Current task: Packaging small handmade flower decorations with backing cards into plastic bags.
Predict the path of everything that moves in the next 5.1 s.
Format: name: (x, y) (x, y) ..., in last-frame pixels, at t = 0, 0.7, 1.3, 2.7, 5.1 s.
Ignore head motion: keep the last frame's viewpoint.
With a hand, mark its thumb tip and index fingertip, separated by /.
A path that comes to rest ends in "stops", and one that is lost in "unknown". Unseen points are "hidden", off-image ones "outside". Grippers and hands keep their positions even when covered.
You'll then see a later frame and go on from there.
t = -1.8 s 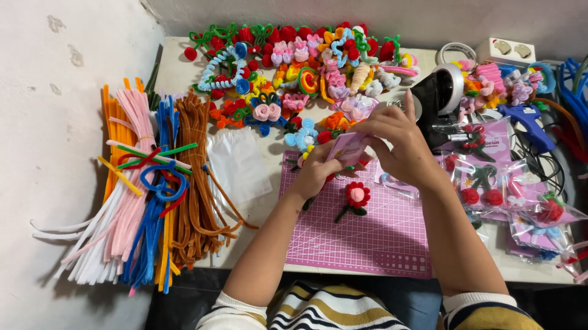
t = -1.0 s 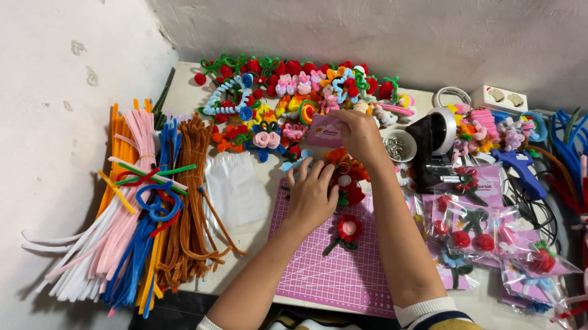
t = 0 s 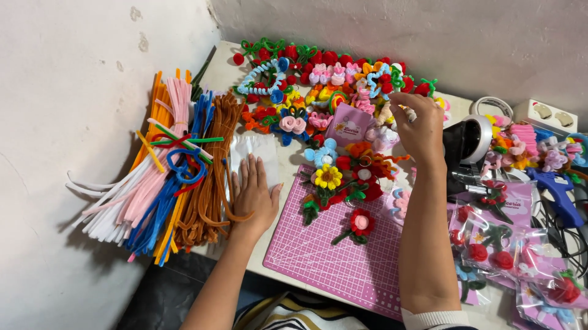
clear plastic bag: (254, 158) (299, 160) (355, 145) (293, 114) (299, 119)
left hand: (279, 186)/(260, 160) (280, 172)/(289, 148) (358, 165)/(343, 121) (284, 136)/(285, 123) (288, 140)/(291, 128)
right hand: (393, 108)/(388, 98) (389, 113)/(384, 99) (363, 136)/(365, 126) (360, 117)/(367, 105) unknown

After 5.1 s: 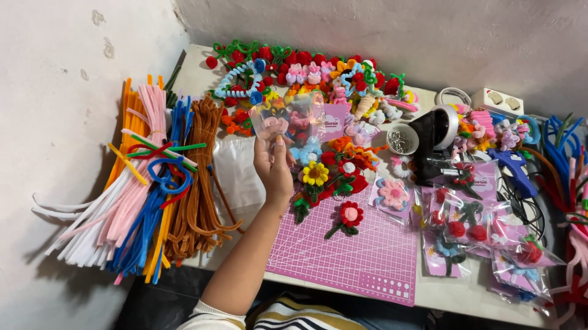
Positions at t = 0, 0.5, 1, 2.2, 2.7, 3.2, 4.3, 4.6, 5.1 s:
clear plastic bag: (288, 117) (290, 118) (305, 131) (349, 202) (346, 207) (349, 216) (371, 205) (371, 207) (354, 195)
left hand: (278, 139)/(279, 128) (280, 140)/(281, 129) (288, 141)/(295, 134) (346, 174)/(350, 165) (348, 186)/(343, 184) (342, 176)/(334, 194) (286, 179)/(278, 154) (345, 129)/(347, 111) (322, 123)/(320, 103)

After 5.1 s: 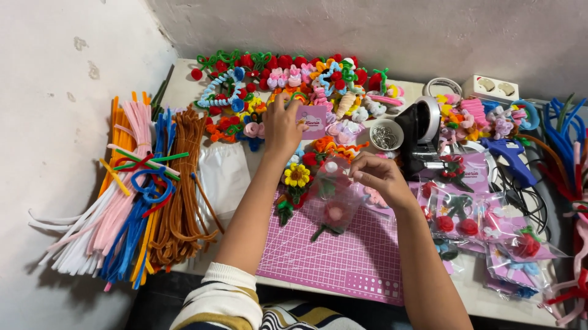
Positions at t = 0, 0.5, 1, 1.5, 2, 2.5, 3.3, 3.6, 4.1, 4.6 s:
pink backing card: (311, 121) (306, 117) (305, 111) (332, 150) (337, 170) (350, 160) (379, 143) (390, 139) (369, 140) (352, 149)
left hand: (303, 125)/(299, 105) (297, 109)/(295, 100) (294, 99)/(293, 98) (319, 136)/(316, 133) (306, 145)/(327, 153) (331, 178)/(330, 169) (324, 165)/(328, 167) (326, 163)/(330, 165) (329, 167)/(334, 169) (325, 163)/(334, 166)
right hand: (351, 175)/(349, 176) (347, 178)/(346, 180) (343, 181)/(341, 181) (348, 180)/(333, 177) (347, 167)/(351, 190) (360, 154)/(351, 171) (387, 146)/(384, 152) (392, 154)/(387, 153) (371, 152)/(371, 149) (355, 160)/(357, 153)

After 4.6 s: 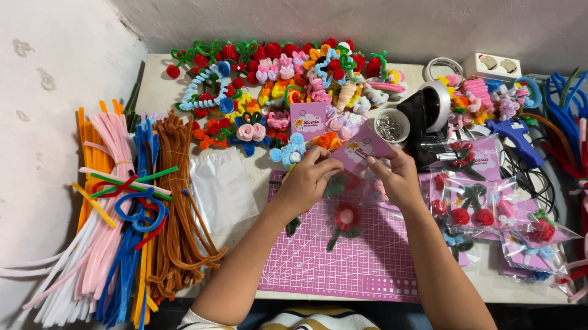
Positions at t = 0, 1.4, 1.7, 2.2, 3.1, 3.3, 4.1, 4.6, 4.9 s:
pink backing card: (362, 149) (343, 178) (349, 179) (344, 185) (346, 191) (343, 186) (278, 134) (271, 134) (266, 132)
clear plastic bag: (342, 204) (340, 199) (343, 191) (343, 187) (346, 185) (344, 180) (267, 126) (259, 126) (254, 124)
left hand: (334, 167)/(343, 170) (335, 170)/(334, 150) (342, 174)/(336, 144) (342, 174)/(338, 146) (346, 198)/(346, 151) (342, 188)/(343, 144) (269, 141)/(244, 119) (264, 135)/(231, 117) (261, 134)/(225, 118)
right hand: (364, 159)/(366, 151) (349, 179)/(346, 157) (359, 167)/(360, 157) (358, 171)/(361, 166) (367, 167)/(371, 159) (379, 157)/(388, 147) (345, 190)/(338, 186) (341, 177)/(333, 176) (299, 184)/(310, 168)

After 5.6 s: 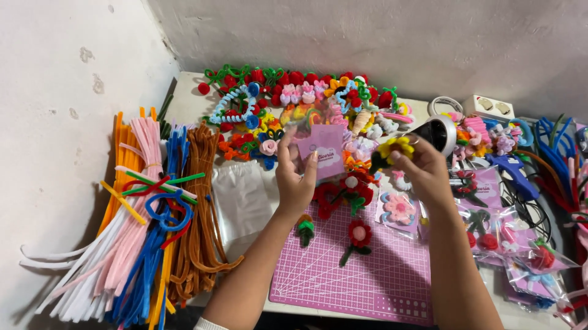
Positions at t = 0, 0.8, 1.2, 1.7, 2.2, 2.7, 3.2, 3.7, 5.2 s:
pink backing card: (321, 152) (353, 181) (355, 183) (356, 183) (357, 185) (360, 187) (363, 192) (367, 187) (365, 184)
clear plastic bag: (316, 142) (356, 170) (358, 171) (359, 172) (359, 175) (360, 179) (363, 182) (365, 178) (366, 175)
yellow pipe-cleaner flower: (393, 151) (418, 116) (400, 124) (380, 135) (376, 144) (369, 151) (368, 158) (373, 152) (372, 163)
left hand: (314, 157)/(294, 133) (362, 183)/(344, 151) (362, 185)/(345, 154) (364, 184)/(347, 153) (366, 187)/(348, 151) (369, 186)/(349, 150) (367, 194)/(348, 155) (363, 188)/(349, 149) (364, 193)/(352, 157)
right hand: (392, 154)/(395, 141) (413, 120)/(417, 109) (397, 125)/(398, 113) (387, 134)/(375, 125) (383, 135)/(371, 134) (371, 149)/(364, 151) (360, 157)/(363, 156) (379, 142)/(376, 145) (372, 150)/(369, 141)

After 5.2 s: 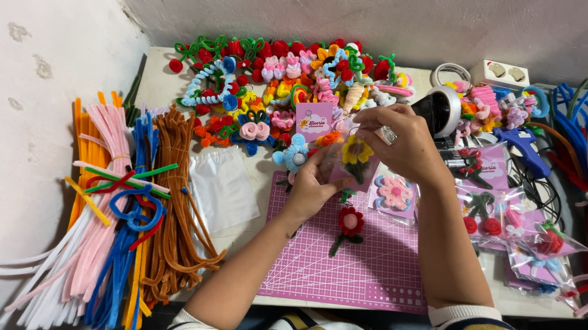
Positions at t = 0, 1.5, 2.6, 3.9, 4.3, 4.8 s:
pink backing card: (354, 170) (346, 162) (341, 152) (342, 159) (344, 165) (349, 162)
left hand: (353, 180)/(339, 140) (349, 175)/(339, 138) (344, 172)/(337, 147) (347, 175)/(338, 145) stops
right hand: (360, 133)/(356, 122) (365, 147)/(367, 137) (358, 145)/(359, 136) (353, 148)/(354, 130) (348, 147)/(344, 132) (362, 140)/(360, 112)

